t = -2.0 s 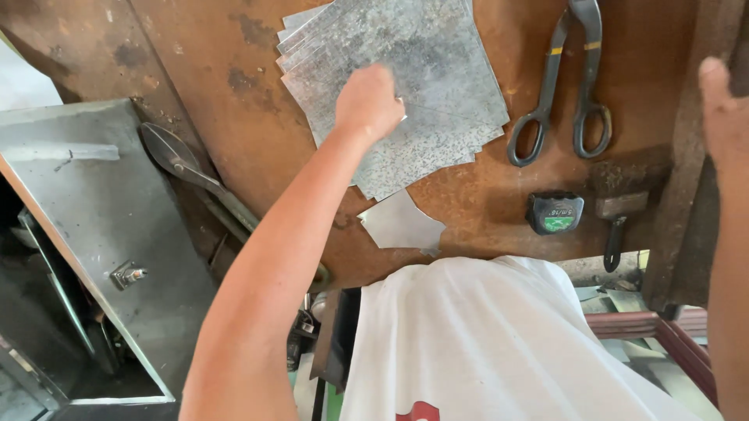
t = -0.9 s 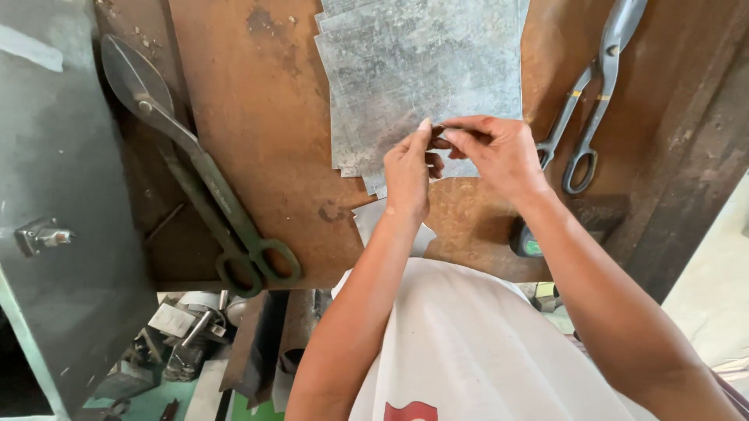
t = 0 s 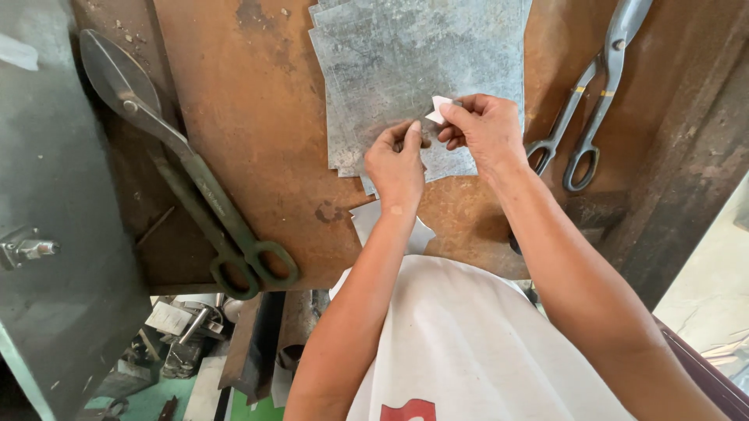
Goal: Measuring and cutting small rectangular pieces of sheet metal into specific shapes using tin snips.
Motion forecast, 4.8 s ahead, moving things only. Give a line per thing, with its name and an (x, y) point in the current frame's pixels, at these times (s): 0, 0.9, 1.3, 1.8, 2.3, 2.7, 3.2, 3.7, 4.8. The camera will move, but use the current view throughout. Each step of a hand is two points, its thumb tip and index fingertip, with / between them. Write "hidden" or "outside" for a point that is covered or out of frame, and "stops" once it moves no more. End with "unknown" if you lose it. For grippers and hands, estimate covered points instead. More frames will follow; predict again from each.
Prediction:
small pointed metal scrap: (439, 110) (435, 109) (427, 110) (439, 105) (434, 50) outside hidden hidden hidden
bunch of square galvanized sheets: (421, 82) (421, 82) (421, 82) (421, 82) (421, 82) (421, 82) (405, 69) (393, 89) (267, 115)
left hand: (418, 123)/(418, 124) (425, 123)/(425, 122) (414, 118)/(418, 116) (436, 122)/(444, 124) (458, 121)/(454, 116) (393, 95)/(383, 79) (322, 103)/(305, 93) (300, 86)/(313, 108) (137, 173)/(181, 183)
right hand: (442, 104)/(443, 111) (439, 103)/(441, 110) (432, 107)/(434, 118) (440, 105)/(449, 101) (444, 108)/(443, 104) outside (494, 113)/(516, 99) (469, 154)/(480, 140) (395, 252)/(413, 215)

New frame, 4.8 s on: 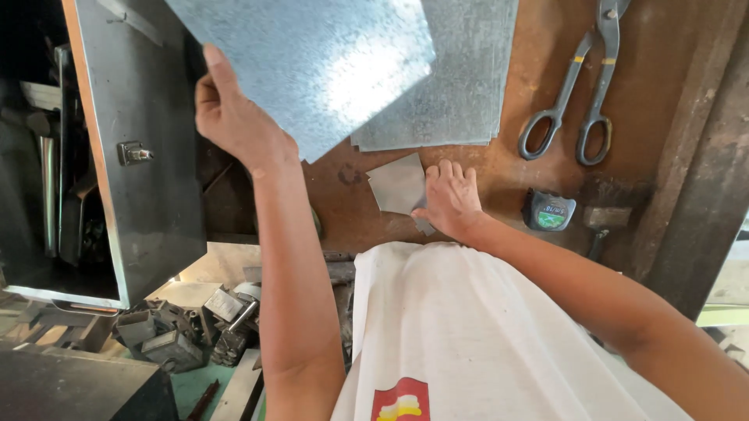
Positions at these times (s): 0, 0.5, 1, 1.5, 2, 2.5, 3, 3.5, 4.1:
bunch of square galvanized sheets: (307, 41) (374, 65) (401, 64) stops
polygonal cut metal piece: (401, 185) (457, 166) (465, 128) (465, 134) (450, 95) (447, 89) (449, 88) (433, 149) (437, 170)
left hand: (210, 59)/(238, 85) (296, 75)/(308, 91) (366, 97)/(356, 116) (435, 145)/(443, 133) (417, 110)/(430, 115) (416, 106)/(428, 109) (415, 104)/(427, 109) (407, 134)/(410, 136) (396, 183)/(391, 180)
right hand: (416, 215)/(434, 179) (481, 173)/(481, 162) (496, 140)/(493, 126) (505, 104)/(489, 119) (459, 70)/(460, 69) (456, 62)/(459, 59) (457, 61)/(457, 57) (447, 152)/(447, 148) (450, 170)/(454, 165)

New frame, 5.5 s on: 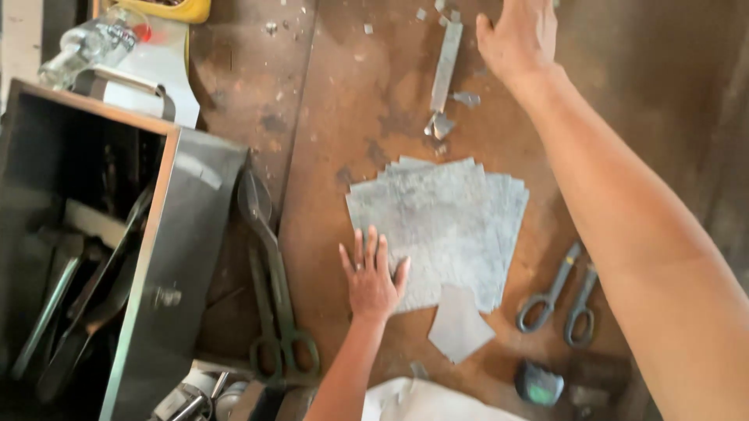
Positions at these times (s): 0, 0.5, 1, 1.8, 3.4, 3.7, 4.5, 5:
long yellow-green bent sheet: hidden hidden hidden (512, 194) hidden hidden (569, 169) (569, 169)
black tape measure with yellow blade: (540, 382) (540, 382) (540, 382) (540, 382) (540, 382) (540, 382) (412, 365) (364, 262)
left hand: (407, 261)/(382, 238) (411, 263)/(386, 243) (413, 264)/(389, 242) (418, 273)/(408, 247) (378, 346)/(368, 347) (395, 349)/(381, 357) (439, 390)/(428, 363) (383, 268)/(378, 259)

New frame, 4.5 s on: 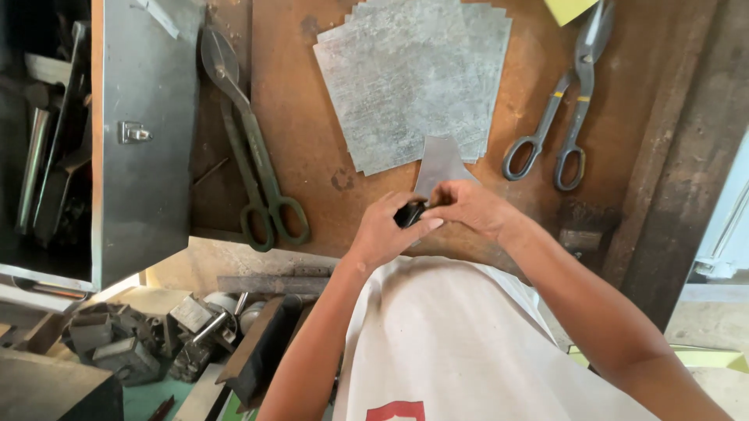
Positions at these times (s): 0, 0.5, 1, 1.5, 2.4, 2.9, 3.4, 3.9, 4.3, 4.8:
black tape measure with yellow blade: (410, 214) (350, 115) (356, 116) (358, 112) (367, 122) (368, 126) stops
left hand: (431, 215)/(420, 199) (368, 114)/(363, 108) (371, 113)/(365, 112) (370, 109)/(362, 112) (379, 113)/(358, 119) (383, 115)/(359, 121) (380, 118)/(360, 128) stops
right hand: (434, 204)/(433, 200) (439, 171)/(441, 156) (410, 234)/(410, 220) (416, 68)/(413, 56) (397, 79)/(395, 63) (402, 82)/(399, 63) stops

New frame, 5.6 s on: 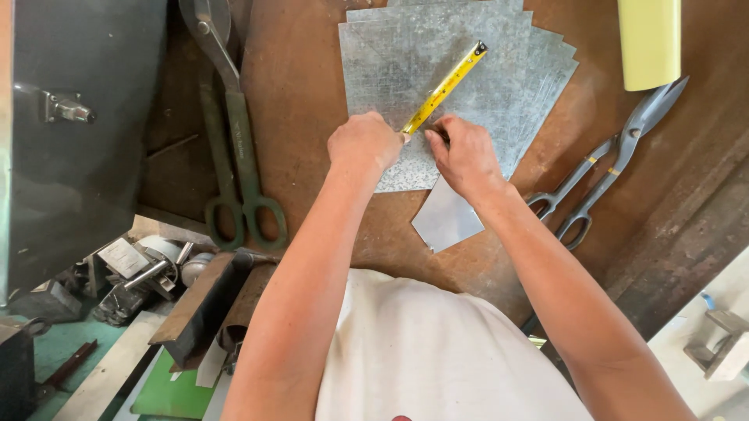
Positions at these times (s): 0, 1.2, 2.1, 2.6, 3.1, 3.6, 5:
polygonal cut metal piece: (448, 215) (448, 215) (448, 215) (448, 215) (434, 213) (460, 192) (456, 179)
black tape measure with yellow blade: (389, 140) (386, 140) (389, 135) (299, 155) (278, 173) (289, 181) (289, 181)
left hand: (407, 137)/(377, 131) (404, 131)/(376, 128) (402, 130)/(378, 130) (325, 151)/(311, 144) (327, 163)/(290, 142) (431, 180)/(436, 186) (431, 161)/(438, 159)
right hand: (429, 133)/(436, 129) (427, 135)/(434, 132) (438, 138)/(446, 133) (467, 261)/(475, 255) (431, 228)/(470, 207) (471, 184)/(485, 169) (471, 158)/(479, 154)

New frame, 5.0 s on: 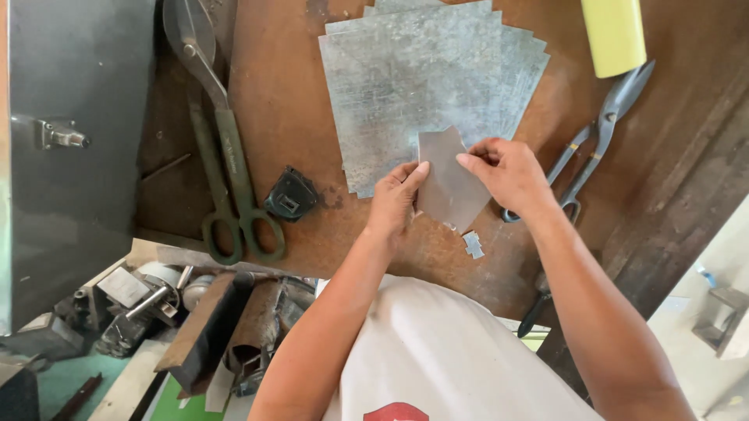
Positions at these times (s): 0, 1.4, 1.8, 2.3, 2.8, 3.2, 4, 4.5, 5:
polygonal cut metal piece: (451, 180) (413, 148) (417, 124) (435, 101) (432, 100) (422, 92) (424, 89) (416, 90) (418, 85)
long yellow-green bent sheet: (613, 35) (613, 35) (610, 36) (561, 3) outside stops
tin snips with yellow bands: (584, 152) (565, 167) (572, 188) (520, 180) (489, 152) (476, 124) (473, 124) (468, 123) (467, 109)
left hand: (425, 164)/(432, 162) (393, 147)/(396, 148) (402, 115)/(406, 117) (424, 78)/(424, 85) (428, 75)/(427, 81) (420, 69)/(419, 72) (420, 67)/(420, 70) (415, 69)/(414, 71) (412, 65)/(413, 66)
right hand: (464, 159)/(471, 153) (522, 217)/(558, 206) (560, 222)/(532, 228) (522, 226)/(478, 219) (492, 205)/(462, 195) (482, 170)/(452, 171) (468, 170)/(448, 177) (457, 172)/(449, 176) (454, 163)/(460, 174)

